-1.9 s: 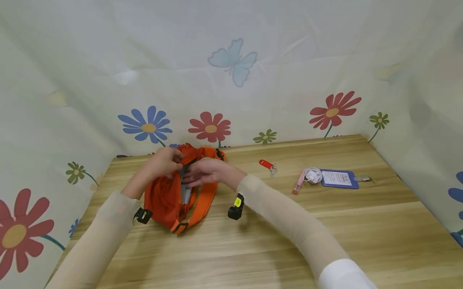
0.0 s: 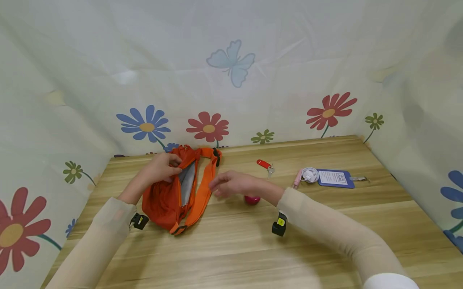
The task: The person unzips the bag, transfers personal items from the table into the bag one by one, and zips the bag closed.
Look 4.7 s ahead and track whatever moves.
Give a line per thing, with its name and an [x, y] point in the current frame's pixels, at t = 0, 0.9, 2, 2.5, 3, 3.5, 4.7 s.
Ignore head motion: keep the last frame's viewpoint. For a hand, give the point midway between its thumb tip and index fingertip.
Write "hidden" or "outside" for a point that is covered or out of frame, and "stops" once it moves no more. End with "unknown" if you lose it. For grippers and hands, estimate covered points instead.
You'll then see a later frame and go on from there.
right hand: [209, 187] [211, 200] [226, 201] [238, 198] [255, 193] [269, 189] [307, 178]

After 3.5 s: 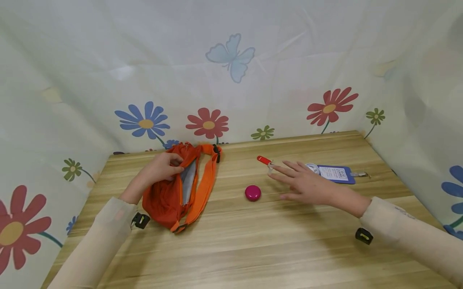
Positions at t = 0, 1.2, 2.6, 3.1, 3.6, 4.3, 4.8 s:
blue ID card holder: [336, 174] [336, 174] [332, 172] [337, 167] [337, 164] [328, 154] [318, 155]
right hand: [269, 186] [307, 174] [327, 178] [331, 170] [330, 166] [324, 157] [315, 158]

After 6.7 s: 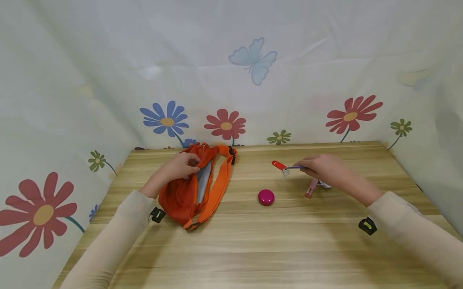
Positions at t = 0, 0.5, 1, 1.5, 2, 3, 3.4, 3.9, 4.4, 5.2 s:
blue ID card holder: [297, 167] [281, 163] [267, 165] [255, 167] [242, 162] [217, 162] [211, 163] [198, 166] [197, 167] hidden
left hand: [197, 166] [198, 166] [197, 167] [197, 167] [197, 167] [193, 161] [192, 160] [191, 159] [191, 161] [197, 161]
right hand: [293, 170] [280, 166] [265, 167] [254, 170] [237, 163] [218, 152] [215, 156] [197, 162] [195, 165] [196, 170]

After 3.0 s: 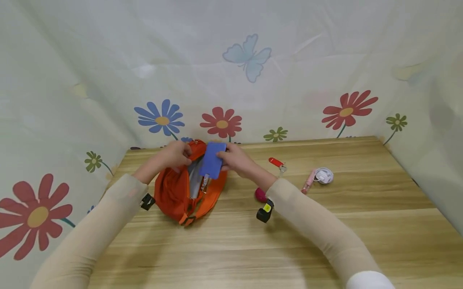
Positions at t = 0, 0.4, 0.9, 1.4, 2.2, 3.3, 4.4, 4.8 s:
blue ID card holder: [213, 161] [207, 161] [194, 165] [193, 166] hidden hidden hidden hidden
left hand: [189, 160] [188, 159] [187, 158] [187, 160] [193, 160] [188, 167] [186, 202] [186, 203]
right hand: [213, 151] [211, 155] [193, 161] [191, 164] [192, 168] [206, 187] [190, 207] [191, 206]

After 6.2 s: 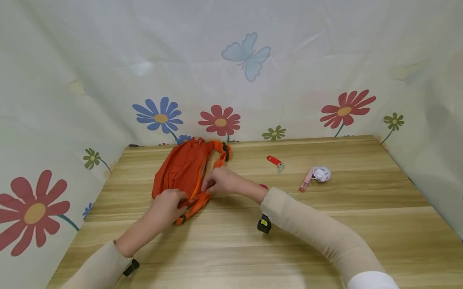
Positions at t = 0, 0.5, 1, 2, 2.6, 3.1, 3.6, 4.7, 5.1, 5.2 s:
right hand: [202, 191] [202, 190] [198, 192] [201, 184] [210, 171] [208, 154] [210, 146] [210, 139] stops

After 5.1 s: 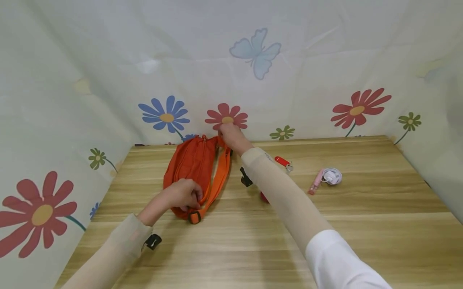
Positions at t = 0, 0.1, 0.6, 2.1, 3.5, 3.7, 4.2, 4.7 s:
left hand: [196, 203] [196, 203] [196, 204] [197, 204] [201, 142] stops
right hand: [217, 136] [217, 136] [217, 137] [200, 139] [213, 147] [212, 149] [210, 154] [209, 166]

